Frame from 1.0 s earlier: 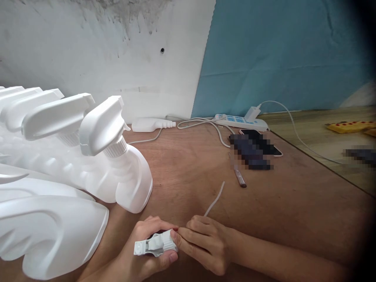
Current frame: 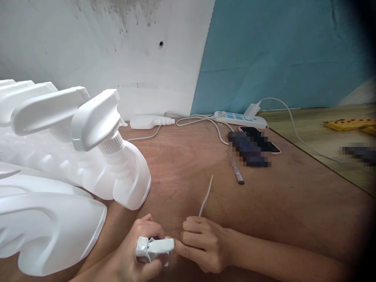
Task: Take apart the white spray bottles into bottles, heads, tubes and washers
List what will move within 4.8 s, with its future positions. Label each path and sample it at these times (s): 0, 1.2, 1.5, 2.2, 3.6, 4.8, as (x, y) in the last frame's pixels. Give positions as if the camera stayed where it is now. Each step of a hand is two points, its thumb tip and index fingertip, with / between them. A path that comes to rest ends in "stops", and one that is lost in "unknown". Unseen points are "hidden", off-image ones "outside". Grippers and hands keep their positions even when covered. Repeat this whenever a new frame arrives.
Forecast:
white trigger spray head: (154, 248) (159, 241) (170, 228) (176, 222) (174, 215) (177, 214)
thin plastic dip tube: (204, 204) (201, 210) (198, 197) (183, 198) stops
clear-handled screwdriver: (237, 172) (237, 172) (237, 172) hidden (237, 215) (210, 191)
left hand: (164, 258)/(162, 259) (165, 262)/(170, 231) (167, 227)/(175, 208) (184, 206)/(191, 210) (176, 195)/(182, 206) (179, 198)/(178, 216)
right hand: (185, 246)/(172, 242) (213, 203)/(212, 205) (190, 204)/(192, 206) (215, 172)/(220, 163) (241, 219)/(235, 206) (199, 195)/(210, 186)

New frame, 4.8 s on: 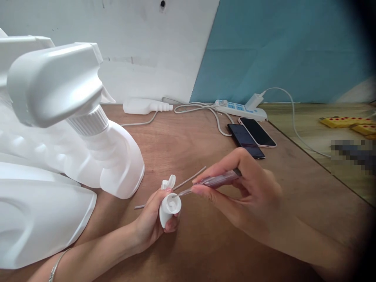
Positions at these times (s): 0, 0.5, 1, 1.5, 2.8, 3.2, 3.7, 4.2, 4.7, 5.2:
white trigger spray head: (170, 204) (171, 204) (169, 202) (166, 200) (172, 211) (170, 205) (172, 196) (226, 171) (217, 175) (217, 175)
clear-handled screwdriver: (209, 183) (200, 211) (207, 191) (206, 181) (211, 193) (212, 185) (220, 198) (239, 259) (223, 232) (202, 229)
left hand: (173, 188)/(172, 206) (173, 186)/(173, 197) (171, 184)/(170, 201) (168, 187)/(171, 204) (180, 193)/(175, 203) (181, 193)/(177, 200) (183, 200)/(177, 196) (240, 166)/(221, 161) (206, 204)/(201, 203) (162, 207)/(167, 206)
right hand: (198, 187)/(211, 178) (203, 225)/(200, 231) (198, 194)/(209, 199) (195, 187)/(215, 181) (204, 201)/(220, 194) (209, 189)/(226, 174) (219, 198)/(228, 186) (222, 245)/(217, 222) (205, 199)/(199, 185) (205, 200)/(198, 189)

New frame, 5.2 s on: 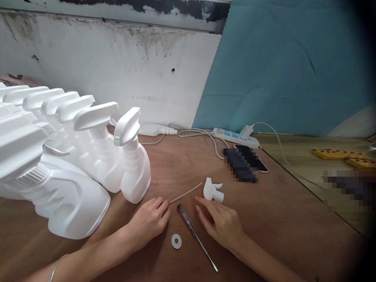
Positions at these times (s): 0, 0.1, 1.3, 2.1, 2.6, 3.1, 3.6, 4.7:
clear-handled screwdriver: (195, 234) (195, 234) (208, 225) stops
white plastic bottle: (136, 175) (136, 175) (161, 172) (214, 224) (198, 203) (187, 189) (184, 135) (157, 134)
white trigger spray head: (128, 128) (128, 128) (214, 129) (294, 128) outside outside (212, 139) (293, 117)
thin plastic dip tube: hidden hidden hidden hidden outside hidden hidden (246, 129)
left hand: (164, 212)/(167, 213) (161, 212)/(162, 215) (151, 193)/(149, 172) (174, 214)/(190, 233) unknown
right hand: (199, 209)/(194, 200) (193, 223)/(187, 214) (193, 130)/(194, 130) (332, 125)/(278, 159) outside/(362, 157) outside/(363, 113) (208, 141)/(209, 142) (274, 123)/(281, 123)

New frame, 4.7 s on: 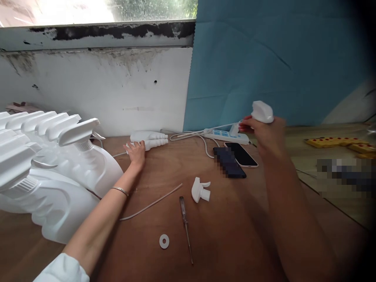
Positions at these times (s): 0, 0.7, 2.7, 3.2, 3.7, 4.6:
clear-handled screwdriver: (186, 226) (186, 226) (175, 206) (160, 215) (162, 204) (159, 214)
white trigger spray head: (261, 113) (170, 168) (144, 211) stops
thin plastic dip tube: (214, 128) hidden (153, 189) stops
left hand: (140, 147)/(141, 143) (162, 165)/(163, 155) (148, 193)/(147, 214) (147, 192)/(151, 209) (147, 192)/(151, 205) (147, 195)/(147, 210)
right hand: (240, 120)/(245, 119) (171, 175)/(172, 177) (163, 216)/(156, 202) (154, 210)/(146, 216) (154, 200)/(150, 201) (154, 204)/(150, 208)

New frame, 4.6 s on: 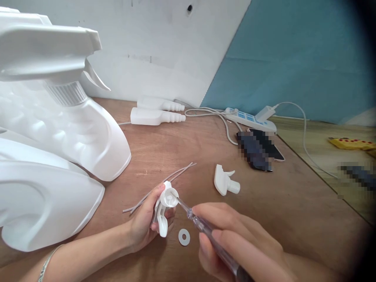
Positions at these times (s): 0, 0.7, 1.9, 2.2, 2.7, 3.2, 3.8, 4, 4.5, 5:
clear-handled screwdriver: (207, 231) (214, 182) (197, 233) (211, 195) (213, 193) (218, 191) (212, 193) (214, 198) (225, 215) (222, 254)
white trigger spray head: (166, 204) (164, 204) (163, 204) (164, 205) (160, 201) (170, 222) (173, 216) (174, 214) (175, 212) (194, 184)
left hand: (165, 184)/(170, 207) (165, 185)/(168, 207) (165, 184)/(169, 202) (165, 185)/(168, 207) (163, 184)/(163, 200) (180, 200)/(178, 213) (180, 197)/(177, 208) (187, 208)/(177, 210) (188, 216)/(177, 214) (216, 177)/(197, 177)
right hand: (206, 222)/(212, 238) (214, 181)/(221, 176) (198, 228)/(220, 258) (209, 197)/(215, 195) (212, 195)/(222, 189) (222, 187)/(224, 182) (215, 188)/(216, 185) (215, 188)/(216, 187) (234, 200)/(231, 195) (223, 223)/(216, 211)

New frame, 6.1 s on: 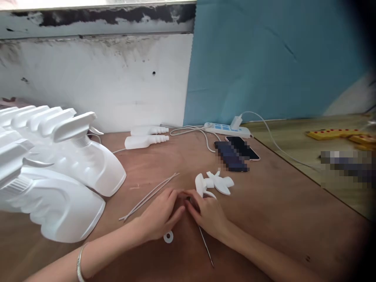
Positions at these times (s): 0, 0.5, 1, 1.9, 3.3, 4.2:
clear-handled screwdriver: (201, 233) (194, 221) stops
white plastic bottle: (102, 168) (102, 168) (123, 168) (180, 170) (173, 175) (170, 178)
white trigger spray head: (74, 128) (74, 128) (108, 124) (206, 113) (209, 120) (226, 122)
left hand: (183, 206)/(186, 194) (163, 226)/(174, 209) (163, 224)/(170, 206) (153, 199)/(151, 178) (144, 181)/(149, 198) (137, 180)/(145, 190)
right hand: (188, 201)/(186, 197) (100, 170)/(110, 151) unknown

